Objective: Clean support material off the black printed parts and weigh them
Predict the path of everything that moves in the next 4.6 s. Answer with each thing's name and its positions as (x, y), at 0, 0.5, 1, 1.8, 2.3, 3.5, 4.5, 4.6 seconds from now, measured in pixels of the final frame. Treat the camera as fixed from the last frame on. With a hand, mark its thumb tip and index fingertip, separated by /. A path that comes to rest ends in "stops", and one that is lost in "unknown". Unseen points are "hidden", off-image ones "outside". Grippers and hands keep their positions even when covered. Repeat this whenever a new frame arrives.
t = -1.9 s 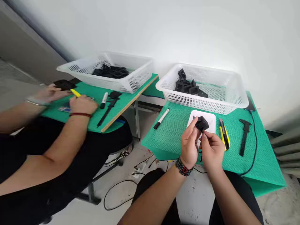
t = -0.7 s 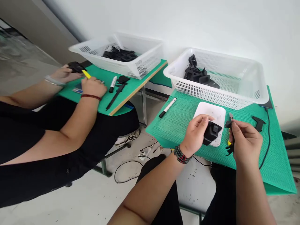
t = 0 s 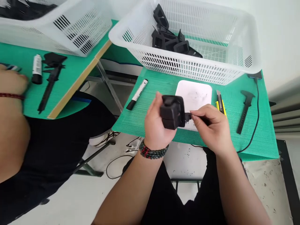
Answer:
black printed part: (172, 112) (174, 108) (208, 126) outside outside (191, 68) (194, 84) (195, 83)
black sandpaper sheet: (195, 117) (195, 125) (218, 113) (254, 215) (259, 215) (197, 70) (192, 86) (193, 86)
left hand: (159, 88)/(169, 104) (146, 90)/(175, 104) (229, 134)/(216, 120) outside outside (185, 53)/(206, 62) (194, 74)/(194, 82) (194, 74)/(194, 81)
right hand: (193, 116)/(188, 116) (193, 114)/(194, 113) (232, 120)/(216, 99) (268, 197)/(241, 189) (271, 210)/(250, 187) (189, 87)/(201, 39) (199, 93)/(202, 88) (200, 93)/(204, 91)

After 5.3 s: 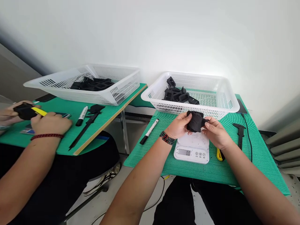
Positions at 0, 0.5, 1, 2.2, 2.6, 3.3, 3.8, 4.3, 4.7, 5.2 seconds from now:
black printed part: (195, 125) (201, 128) (201, 129) (200, 128) (202, 128) (200, 131) (201, 127) stops
black sandpaper sheet: (196, 121) (201, 124) (201, 123) (201, 120) (203, 121) (202, 116) (201, 114) (199, 118) (192, 115) (188, 126)
left hand: (193, 115)/(194, 120) (198, 120)/(200, 120) (199, 115)/(198, 123) (198, 115)/(201, 117) (201, 119)/(205, 122) (198, 117)/(201, 124) (198, 115)/(197, 119) (195, 115)/(192, 119) (187, 113)/(187, 113) (192, 116)/(189, 120)
right hand: (205, 123)/(205, 120) (207, 118)/(208, 127) (205, 120)/(203, 125) (206, 123)/(203, 120) (208, 118)/(204, 120) (206, 120)/(203, 124) (206, 122)/(205, 121) (209, 118)/(205, 116) (204, 125)/(203, 120) (217, 113)/(201, 119)

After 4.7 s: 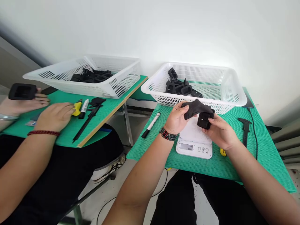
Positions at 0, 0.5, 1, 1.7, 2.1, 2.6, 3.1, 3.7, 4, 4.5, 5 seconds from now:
black printed part: (204, 120) (204, 119) (207, 114) (203, 119) (206, 120) (207, 121) (204, 120) (209, 124) (207, 125) (201, 123) (207, 127)
black sandpaper sheet: (195, 108) (190, 120) (202, 124) (196, 110) (197, 111) (207, 115) (205, 116) (210, 120) (208, 121) (202, 118) (208, 123)
left hand: (190, 106)/(190, 106) (195, 110)/(192, 113) (198, 114)/(202, 115) (193, 105)/(197, 104) (193, 110)/(196, 108) (203, 111)/(200, 113) (202, 111)/(202, 113) (208, 117)/(206, 121) (206, 114)/(202, 122) (199, 108)/(201, 115) (205, 117)/(204, 123)
right hand: (207, 119)/(207, 114) (222, 107)/(205, 112) (222, 107)/(207, 112) (204, 119)/(206, 114) (213, 110)/(209, 112) (212, 111)/(207, 112) (209, 114)/(207, 115) (212, 113)/(209, 115) (212, 114)/(208, 116) (207, 118)/(204, 116) (209, 116)/(206, 120)

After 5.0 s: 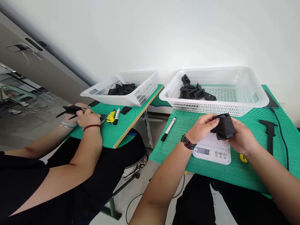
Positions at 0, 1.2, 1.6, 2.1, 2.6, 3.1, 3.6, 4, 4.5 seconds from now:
black printed part: (224, 129) (222, 130) (225, 133) (221, 130) (222, 132) (223, 132) (220, 129) (220, 129) (219, 133)
left hand: (221, 119)/(220, 125) (218, 115)/(222, 121) (223, 119)/(221, 127) (220, 115)/(222, 122) (219, 118)/(221, 122) (220, 118)/(221, 125) (218, 116)/(223, 118) (217, 117)/(219, 117) (216, 117)/(223, 124)

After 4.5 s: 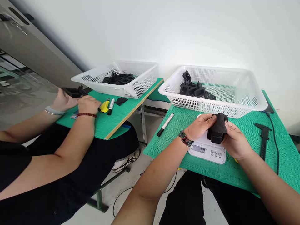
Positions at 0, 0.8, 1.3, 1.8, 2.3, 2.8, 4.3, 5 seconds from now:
black printed part: (217, 133) (218, 123) (218, 122) (217, 122) (219, 127) (217, 125) (219, 127) (219, 127)
left hand: (216, 116)/(221, 124) (215, 115)/(217, 114) (215, 118)/(218, 115) (216, 116)/(216, 113) (218, 121)/(220, 115) (216, 117)/(220, 112) (216, 115)/(218, 103) (217, 116)/(220, 104)
right hand: (224, 121)/(218, 122) (224, 126)/(223, 120) (224, 122)/(221, 116) (223, 126)/(219, 117) (224, 120)/(222, 118) (225, 120)/(222, 117) (232, 116)/(222, 114) (225, 119)/(223, 115)

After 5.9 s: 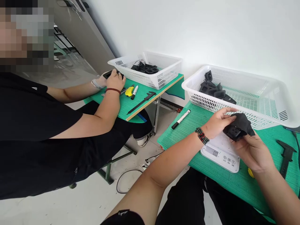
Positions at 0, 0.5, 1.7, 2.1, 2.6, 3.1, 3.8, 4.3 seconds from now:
black printed part: (235, 131) (236, 134) (238, 132) (252, 150) outside (270, 224) (238, 157) (225, 156)
black sandpaper sheet: (242, 122) (243, 124) (244, 123) (257, 139) outside (278, 205) (241, 144) (229, 144)
left hand: (239, 118)/(238, 111) (242, 119)/(241, 113) (241, 117)/(245, 113) (258, 135)/(248, 148) outside outside/(256, 203) (237, 151)/(232, 156) (213, 156)/(212, 149)
right hand: (242, 129)/(241, 122) (247, 125)/(242, 122) (243, 128)/(243, 123) (258, 139)/(253, 133) outside outside/(273, 205) (245, 161)/(237, 160) (235, 157)/(226, 156)

